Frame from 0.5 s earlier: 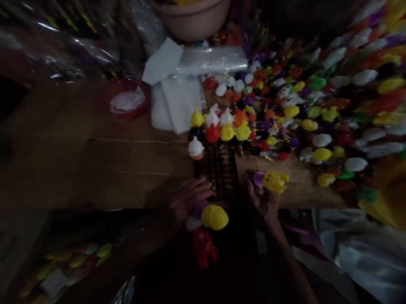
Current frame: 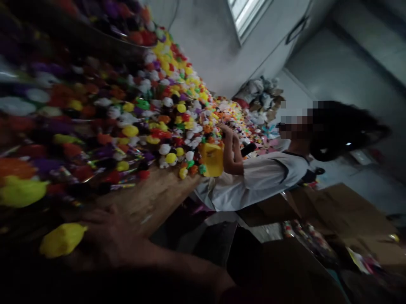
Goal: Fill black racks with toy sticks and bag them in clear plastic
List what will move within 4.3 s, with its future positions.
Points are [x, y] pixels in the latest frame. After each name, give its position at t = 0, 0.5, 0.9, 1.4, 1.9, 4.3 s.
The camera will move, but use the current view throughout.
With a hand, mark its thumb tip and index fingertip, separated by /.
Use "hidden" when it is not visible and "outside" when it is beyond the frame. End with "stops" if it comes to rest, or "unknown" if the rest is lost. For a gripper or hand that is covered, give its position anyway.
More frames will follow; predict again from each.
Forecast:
bunch of red and yellow toy sticks: outside [48, 303] [65, 299] [70, 302] outside outside
yellow toy stick with purple collar: [62, 240] [62, 222] [62, 208] outside hidden hidden

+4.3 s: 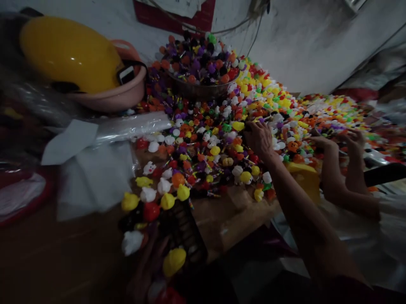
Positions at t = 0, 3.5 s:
bunch of red and yellow toy sticks: [167, 277] [156, 229]
left hand: [168, 262]/[166, 239] [154, 215]/[157, 202]
right hand: [244, 133]/[243, 126] [160, 220]/[161, 215]

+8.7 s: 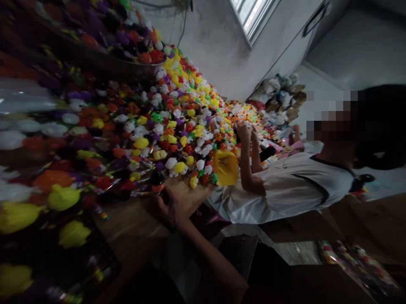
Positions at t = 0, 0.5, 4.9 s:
black toy stick with orange collar: [157, 181] [146, 193] outside
right hand: [159, 193]/[155, 187] [132, 215]/[137, 210] outside

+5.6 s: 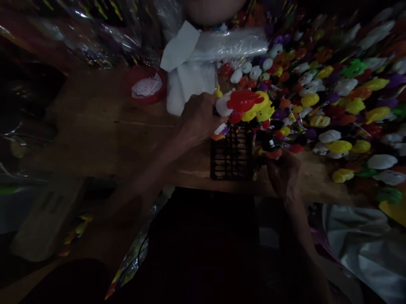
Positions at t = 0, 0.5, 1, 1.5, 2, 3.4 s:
bunch of red and yellow toy sticks: [242, 103] [240, 107] [233, 104] [227, 102] [234, 108] [232, 111]
black toy stick with orange collar: [270, 144] [250, 149] [358, 192] [379, 78] [262, 138] [236, 135]
right hand: [265, 155]/[263, 152] [254, 165]/[250, 164] [319, 193]/[309, 184] [343, 120]/[329, 122] [249, 152]/[247, 149] [228, 142]/[226, 140]

